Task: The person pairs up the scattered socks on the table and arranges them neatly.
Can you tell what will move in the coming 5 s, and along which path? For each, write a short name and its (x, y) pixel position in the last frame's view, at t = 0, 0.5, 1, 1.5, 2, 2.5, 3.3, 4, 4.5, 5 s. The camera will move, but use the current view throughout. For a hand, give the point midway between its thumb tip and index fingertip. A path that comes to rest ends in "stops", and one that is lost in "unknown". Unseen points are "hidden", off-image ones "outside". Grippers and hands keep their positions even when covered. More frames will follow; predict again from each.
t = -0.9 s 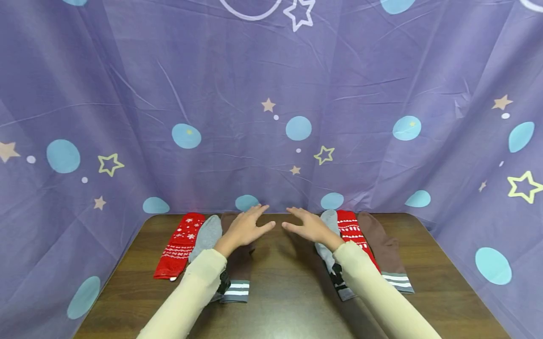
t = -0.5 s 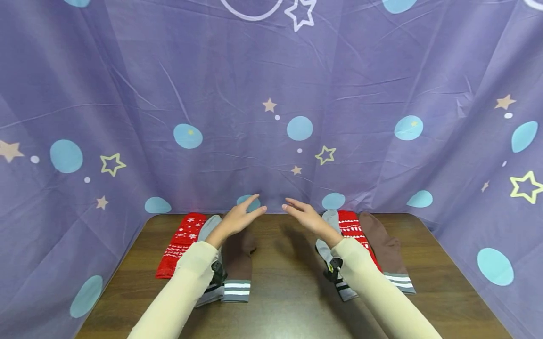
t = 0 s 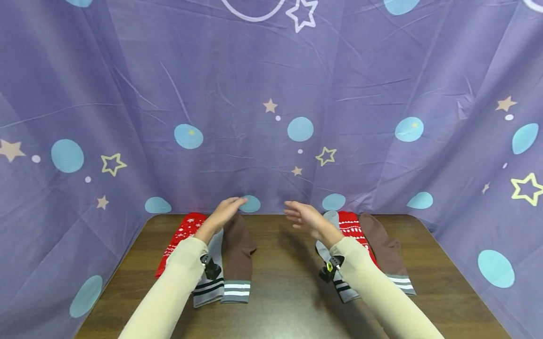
left hand: (238, 199) (223, 211) (218, 219) (215, 225) (216, 226) (216, 229) (222, 229) (230, 228) stops
right hand: (281, 204) (271, 219) (262, 236) (256, 246) (251, 248) (246, 249) (240, 256) (240, 270) (243, 272) (246, 271)

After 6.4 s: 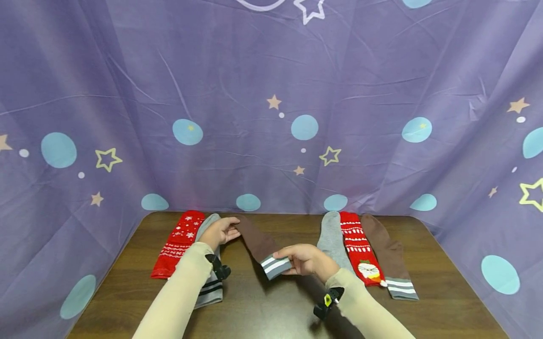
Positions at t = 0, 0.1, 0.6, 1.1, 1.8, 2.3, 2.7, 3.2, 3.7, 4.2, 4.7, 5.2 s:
brown sock with striped cuff: (259, 244) (261, 242) (266, 238) (267, 238) (268, 228) (268, 221) (269, 222) stops
left hand: (234, 221) (234, 221) (231, 223) (234, 222) (247, 216) (242, 208) (240, 209) (231, 215) (231, 220) (231, 219) (227, 223) unknown
right hand: (268, 258) (272, 254) (288, 243) (288, 237) (281, 224) (286, 209) (293, 210) (296, 213) (300, 217) (300, 220) stops

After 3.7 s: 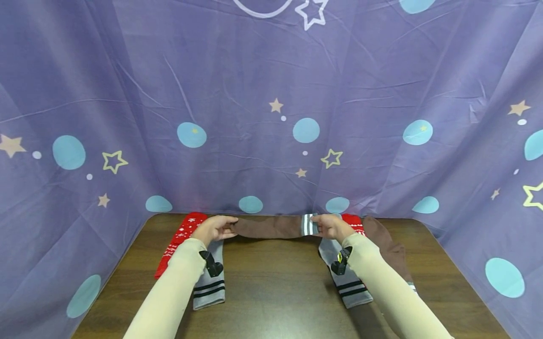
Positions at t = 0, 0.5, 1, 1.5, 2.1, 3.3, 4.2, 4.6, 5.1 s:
right hand: (303, 219) (303, 222) (305, 223) (306, 224) (308, 225) (314, 228) (316, 225) (315, 225) (324, 216)

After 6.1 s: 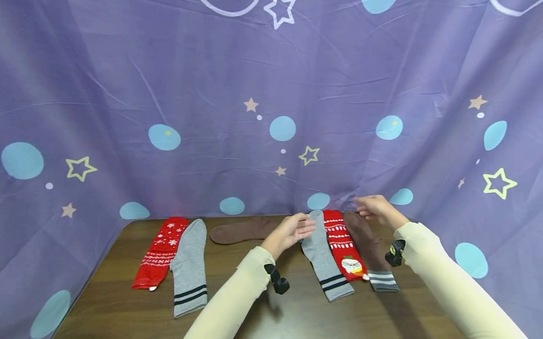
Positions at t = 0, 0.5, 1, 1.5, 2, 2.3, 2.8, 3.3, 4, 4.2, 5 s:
brown sock with striped cuff: (370, 246) (370, 246) (370, 246) (370, 246) (369, 236) (368, 234) (368, 231) (362, 227) (353, 223) (351, 219) (339, 216)
left hand: (302, 217) (334, 230) (346, 236) (346, 236) (346, 237) (345, 237) (344, 230) (343, 231) (345, 226) (343, 221) (325, 207)
right hand: (350, 201) (367, 212) unknown

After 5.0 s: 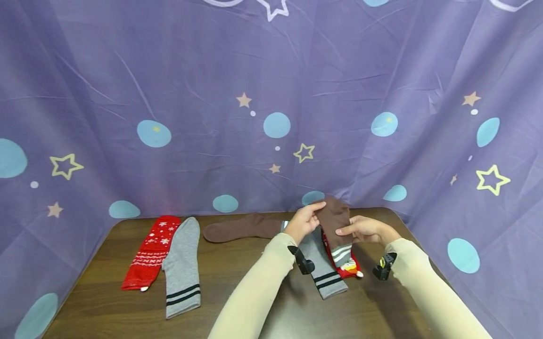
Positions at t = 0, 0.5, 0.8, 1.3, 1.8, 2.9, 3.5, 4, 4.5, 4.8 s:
brown sock with striped cuff: (334, 218) (317, 212) (309, 209) (298, 209) (285, 209) (267, 208) (260, 211) (256, 214) stops
left hand: (320, 204) (299, 198) (286, 196) (268, 195) (251, 197) (228, 202) (220, 206) stops
right hand: (331, 233) (324, 232) (322, 230) (319, 225) (314, 221) (300, 206) (292, 208) (287, 209) (285, 207) (283, 207)

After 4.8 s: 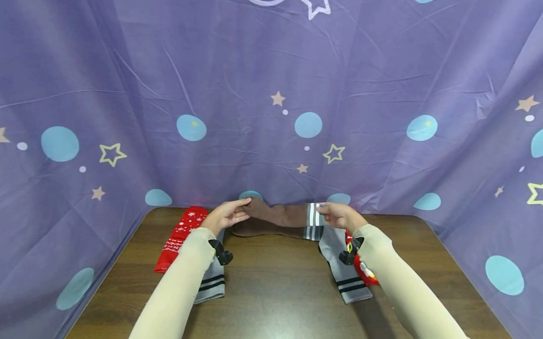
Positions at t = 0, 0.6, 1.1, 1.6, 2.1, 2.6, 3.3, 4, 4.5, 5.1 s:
brown sock with striped cuff: (280, 215) (280, 219) (278, 220) (277, 221) (277, 221) (276, 221) stops
left hand: (243, 201) (246, 204) (245, 205) (243, 204) (242, 204) (240, 205) (241, 210) (239, 217) (239, 218) (234, 218)
right hand: (309, 208) (306, 211) (302, 212) (302, 213) (302, 215) (301, 215) (302, 216) (301, 215) (303, 218) (305, 224)

